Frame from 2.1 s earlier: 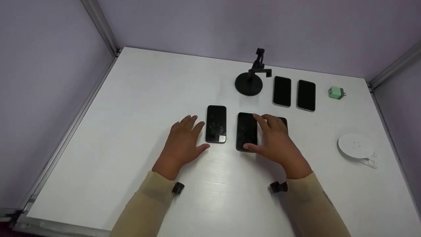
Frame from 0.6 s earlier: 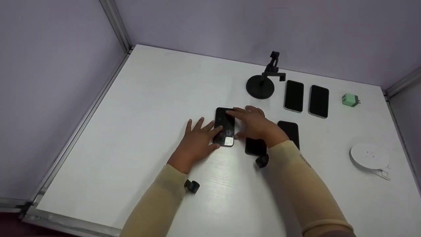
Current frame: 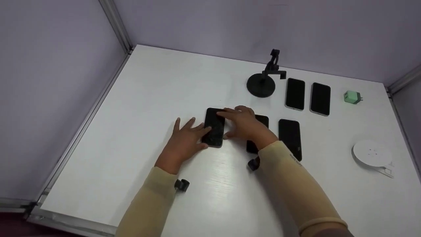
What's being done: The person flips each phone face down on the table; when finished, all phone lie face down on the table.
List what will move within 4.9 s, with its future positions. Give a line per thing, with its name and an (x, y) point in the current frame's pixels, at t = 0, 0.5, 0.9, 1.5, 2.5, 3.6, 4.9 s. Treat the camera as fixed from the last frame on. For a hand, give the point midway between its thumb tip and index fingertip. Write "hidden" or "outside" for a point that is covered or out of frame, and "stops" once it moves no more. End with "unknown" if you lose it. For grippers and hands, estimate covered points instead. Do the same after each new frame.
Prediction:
pink smartphone: (214, 127) (212, 128) (210, 124) (207, 121) (198, 121) (196, 123) (184, 123)
left hand: (210, 136) (208, 137) (207, 135) (208, 132) (191, 128) (190, 134) (177, 134)
right hand: (221, 124) (220, 124) (218, 119) (210, 115) (205, 115) (202, 117) (191, 117)

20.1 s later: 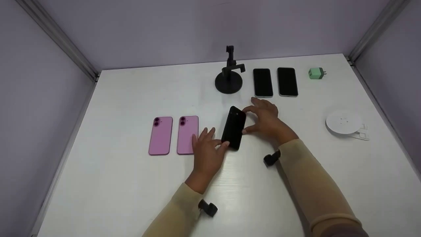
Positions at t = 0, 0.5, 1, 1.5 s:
black smartphone: (234, 128) (232, 130) (232, 133) (222, 135)
left hand: (226, 142) (226, 142) (227, 142) (218, 145)
right hand: (243, 121) (242, 121) (241, 123) (229, 124)

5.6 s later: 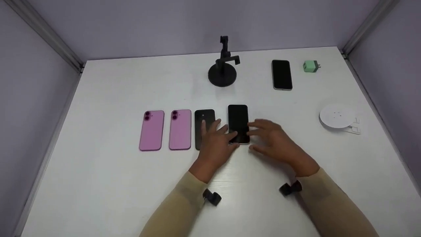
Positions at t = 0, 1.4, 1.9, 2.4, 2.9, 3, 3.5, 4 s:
light blue smartphone: hidden (238, 123) (236, 122) (233, 119) (229, 115) (230, 115) (235, 120) (237, 125)

